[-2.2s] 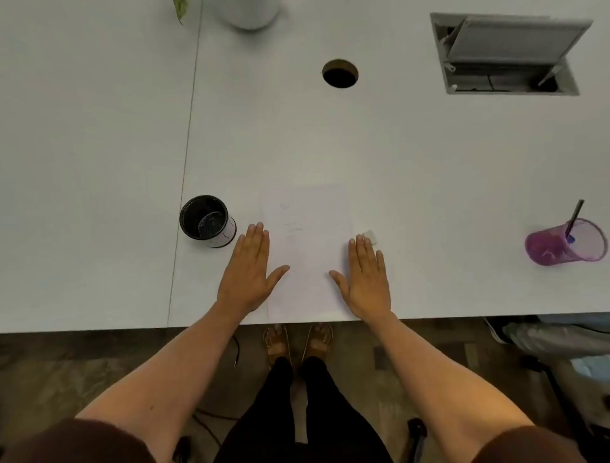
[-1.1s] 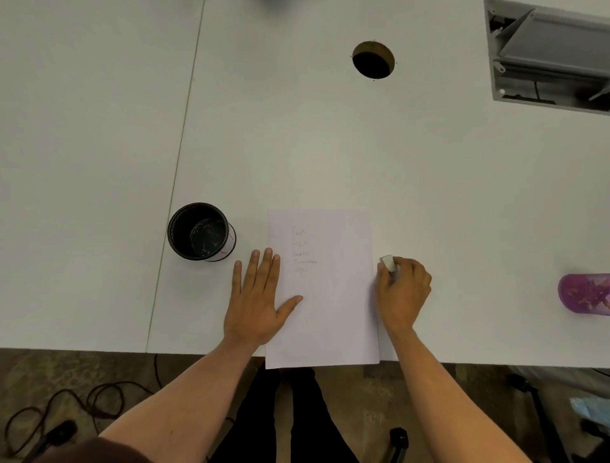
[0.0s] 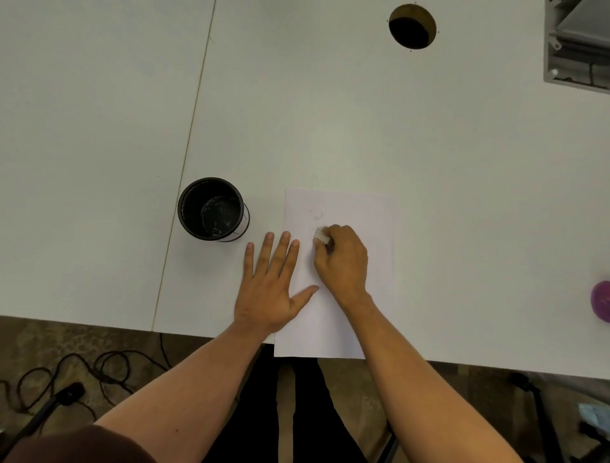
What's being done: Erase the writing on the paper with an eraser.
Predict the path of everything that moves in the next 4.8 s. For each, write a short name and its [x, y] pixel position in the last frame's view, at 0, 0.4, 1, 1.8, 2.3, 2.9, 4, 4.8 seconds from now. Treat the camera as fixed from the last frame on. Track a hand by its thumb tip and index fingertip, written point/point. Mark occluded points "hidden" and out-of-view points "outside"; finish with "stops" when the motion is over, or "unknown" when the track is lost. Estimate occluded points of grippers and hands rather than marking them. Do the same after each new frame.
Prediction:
white eraser: [322, 237] [319, 238] [307, 265] [304, 267] [300, 277] [336, 237] [336, 251] [320, 254]
left hand: [312, 286]/[293, 243] [312, 286]/[293, 243] [309, 284]/[293, 243] [305, 283]/[292, 242] [302, 280]/[293, 242] [312, 285]/[292, 242] stops
right hand: [323, 240]/[323, 238] [320, 242]/[320, 238] [306, 268]/[305, 264] [306, 270]/[304, 266] [301, 281]/[301, 281] [338, 240]/[338, 242] [331, 252]/[336, 253] [318, 259]/[319, 259]

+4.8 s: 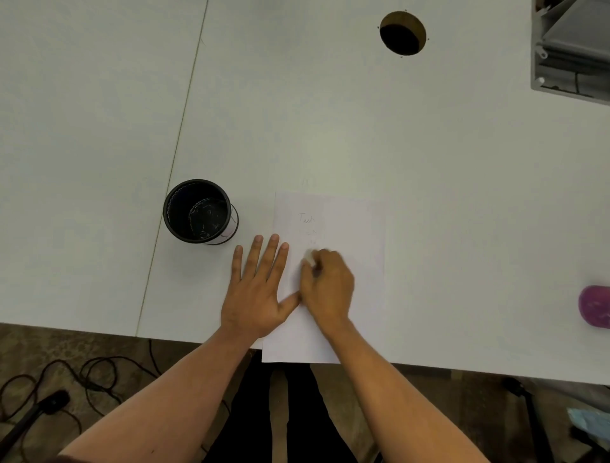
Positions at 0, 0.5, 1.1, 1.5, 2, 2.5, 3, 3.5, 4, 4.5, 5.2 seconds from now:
white eraser: [310, 258] [323, 262] [297, 268] [296, 264] [304, 244] [306, 220] [307, 226] [308, 249] [306, 256] [301, 272] [330, 223]
right hand: [307, 263]/[309, 263] [320, 265]/[324, 263] [295, 271]/[297, 267] [297, 267]/[297, 263] [303, 247]/[304, 245] [307, 223]/[310, 222] [306, 231]/[310, 232] [308, 253]/[311, 255] [306, 258]/[310, 256] [301, 277]/[301, 271] [329, 223]/[332, 224]

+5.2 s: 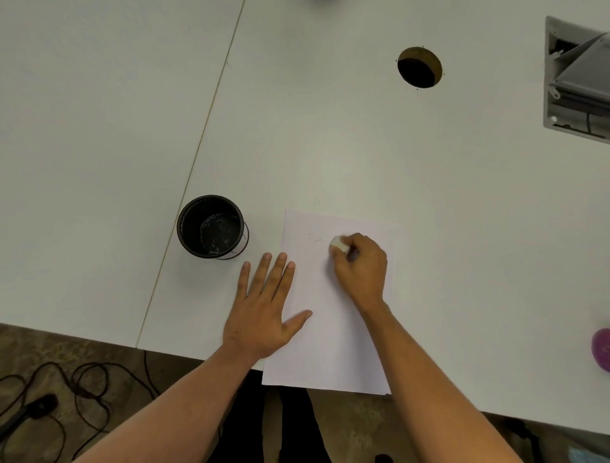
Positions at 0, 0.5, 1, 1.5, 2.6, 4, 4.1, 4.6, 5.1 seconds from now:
white eraser: [339, 245] [333, 252] [320, 263] [310, 266] [320, 298] [307, 273] [316, 254] [312, 253] [316, 227]
right hand: [338, 246]/[341, 246] [331, 254]/[334, 255] [320, 266]/[321, 266] [311, 267]/[312, 268] [317, 301]/[320, 294] [308, 279]/[309, 278] [318, 257]/[319, 262] [311, 256]/[313, 254] [320, 228]/[320, 232]

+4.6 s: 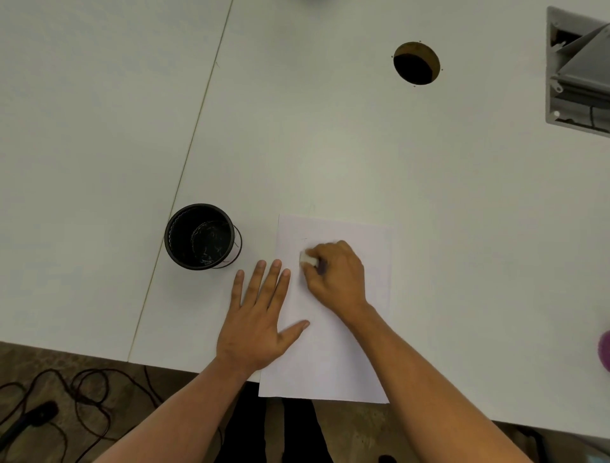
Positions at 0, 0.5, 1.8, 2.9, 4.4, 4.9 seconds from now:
white eraser: [308, 260] [311, 233] [318, 234] [308, 244] [309, 232] [322, 244]
right hand: [307, 263]/[309, 261] [316, 234]/[316, 237] [319, 235]/[318, 232] [307, 246]/[308, 244] [311, 234]/[311, 234] [322, 245]/[324, 243]

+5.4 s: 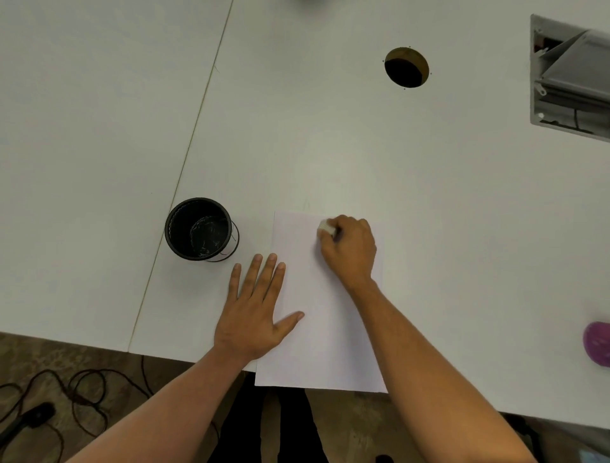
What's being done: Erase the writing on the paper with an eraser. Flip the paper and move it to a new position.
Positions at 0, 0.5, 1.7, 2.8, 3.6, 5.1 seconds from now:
white eraser: [327, 228] [327, 241] [297, 290] [298, 296] [326, 254] [403, 295]
right hand: [327, 229]/[327, 231] [327, 244]/[327, 244] [295, 291]/[298, 285] [293, 300]/[298, 295] [325, 256]/[326, 255] [381, 313]/[408, 303]

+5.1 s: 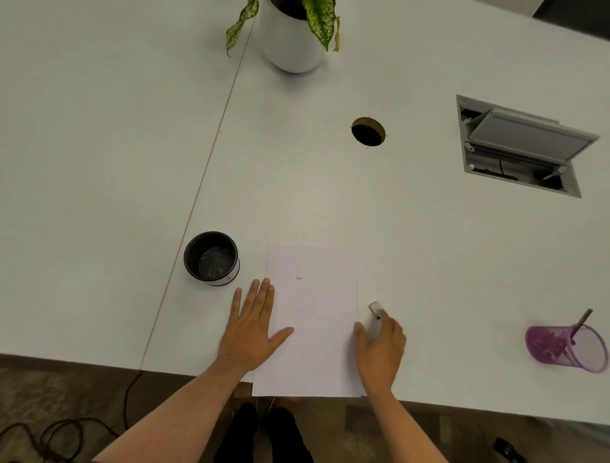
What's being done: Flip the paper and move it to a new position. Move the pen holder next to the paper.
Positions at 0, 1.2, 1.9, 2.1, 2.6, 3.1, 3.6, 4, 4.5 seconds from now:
white sheet of paper: [311, 320] [301, 360] [314, 352] [312, 352] [340, 308] [335, 259] [316, 250] [326, 247] [328, 258]
black pen holder: [212, 259] [212, 259] [212, 259] [212, 259] [212, 259] [212, 259] [213, 267] [204, 305] [184, 427]
left hand: [288, 327]/[267, 289] [308, 341]/[292, 298] [288, 315]/[262, 278] [319, 338]/[296, 290] [245, 312]/[212, 286] [217, 292]/[204, 268] [213, 293]/[210, 285] [204, 336]/[199, 328] outside/[176, 458]
right hand: [359, 324]/[381, 315] [336, 345]/[335, 330] [355, 339]/[353, 318] [355, 337]/[353, 317] [391, 308]/[390, 294] [374, 245]/[379, 236] [314, 300]/[317, 270] [312, 301]/[321, 271] [256, 333]/[261, 292]

